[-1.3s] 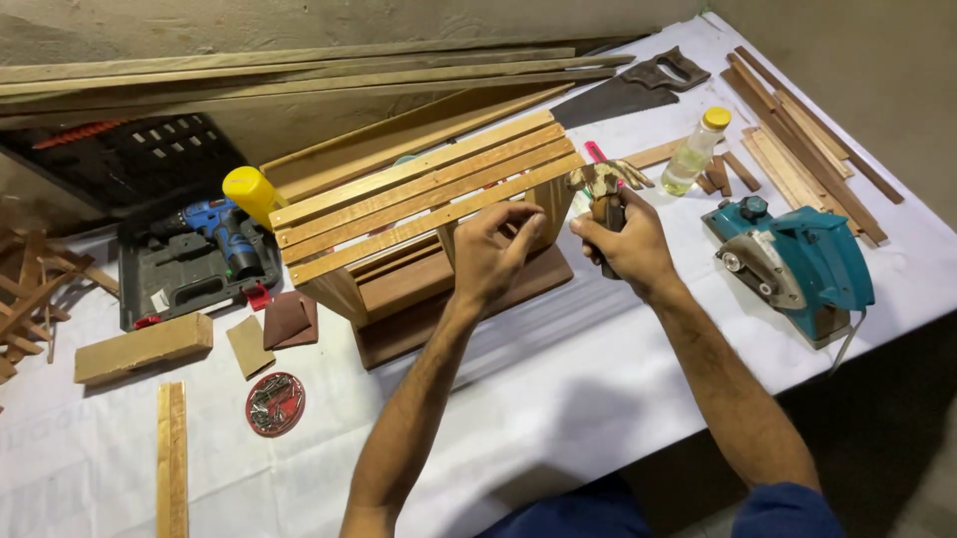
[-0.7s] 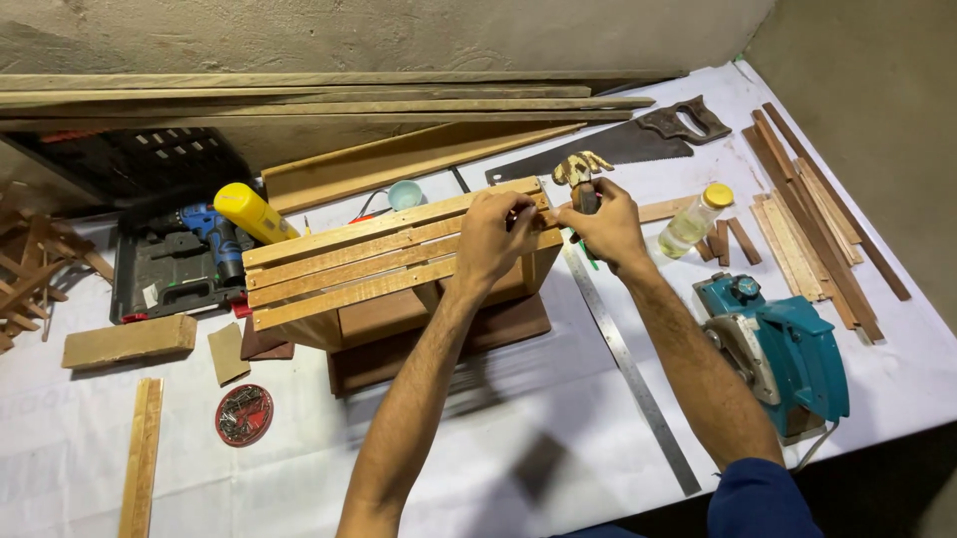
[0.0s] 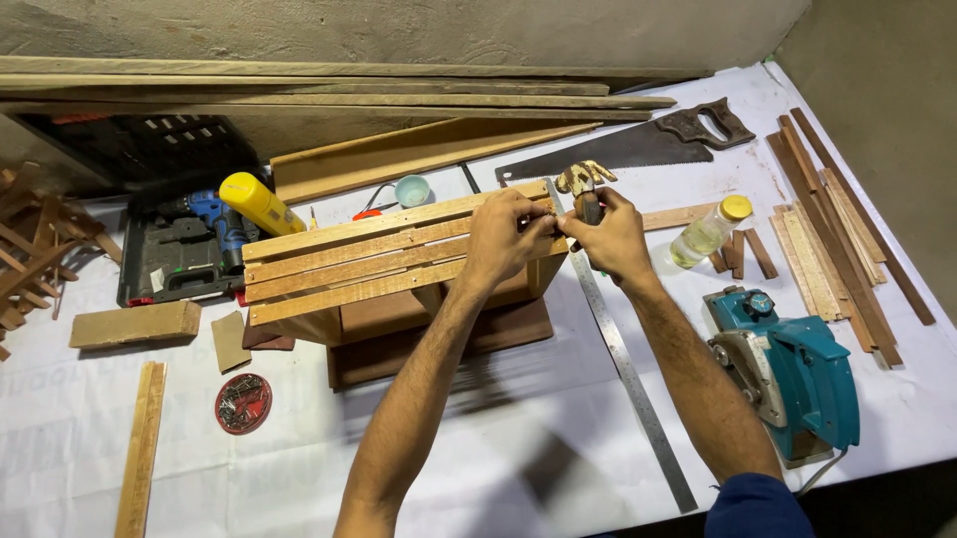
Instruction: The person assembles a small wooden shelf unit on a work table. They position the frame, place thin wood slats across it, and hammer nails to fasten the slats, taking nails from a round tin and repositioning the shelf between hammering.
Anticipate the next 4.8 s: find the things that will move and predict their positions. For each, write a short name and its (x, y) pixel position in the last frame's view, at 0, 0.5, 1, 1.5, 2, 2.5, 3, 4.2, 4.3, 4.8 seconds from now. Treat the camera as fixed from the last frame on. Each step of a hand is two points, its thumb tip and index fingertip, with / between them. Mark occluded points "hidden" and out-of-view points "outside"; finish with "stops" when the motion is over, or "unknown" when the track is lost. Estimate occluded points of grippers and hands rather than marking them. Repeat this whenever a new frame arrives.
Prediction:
claw hammer: (585, 194) (584, 196) (582, 196) (578, 197) (582, 209) (577, 210) (578, 213) (568, 224) (560, 226) (558, 227)
left hand: (554, 223)/(546, 218) (552, 224)/(543, 221) (548, 223)/(541, 221) (553, 228)/(543, 219) (548, 227)/(537, 221) (543, 228)/(532, 222) (533, 227)/(528, 211) (527, 232)/(517, 219) stops
right hand: (560, 220)/(574, 207) (558, 221)/(571, 208) (557, 221)/(571, 210) (557, 224)/(573, 204) (569, 229)/(589, 229) (567, 228)/(584, 224) (568, 234)/(586, 237) (558, 245)/(569, 238) (555, 246)/(568, 243) (553, 237)/(566, 231)

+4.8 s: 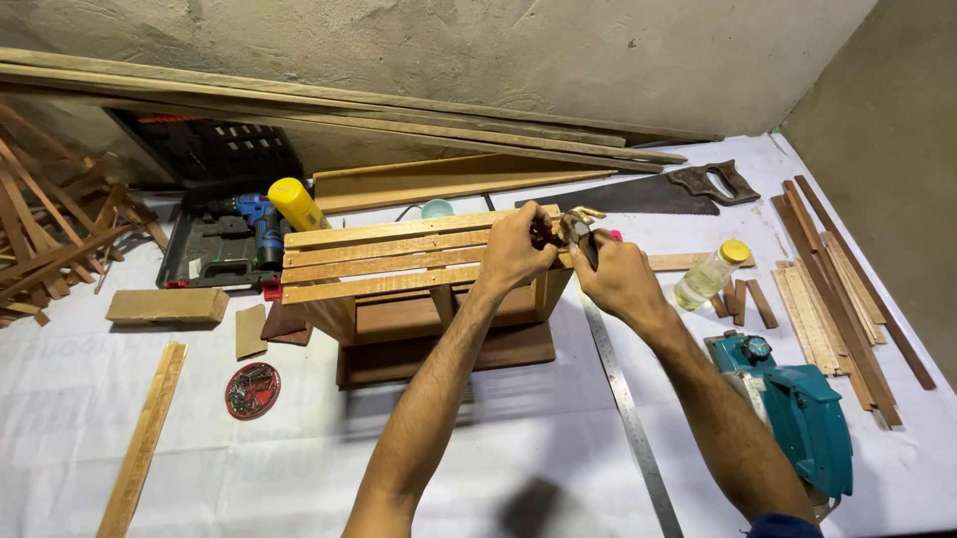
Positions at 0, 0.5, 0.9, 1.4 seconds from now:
claw hammer: (582, 236) (582, 234) (494, 291) (341, 393)
left hand: (550, 241)/(545, 228) (542, 243)/(539, 232) (461, 296)/(457, 287) (306, 408)/(305, 399)
right hand: (577, 243)/(589, 241) (569, 247)/(587, 256) (485, 311)/(506, 323) (328, 423)/(348, 410)

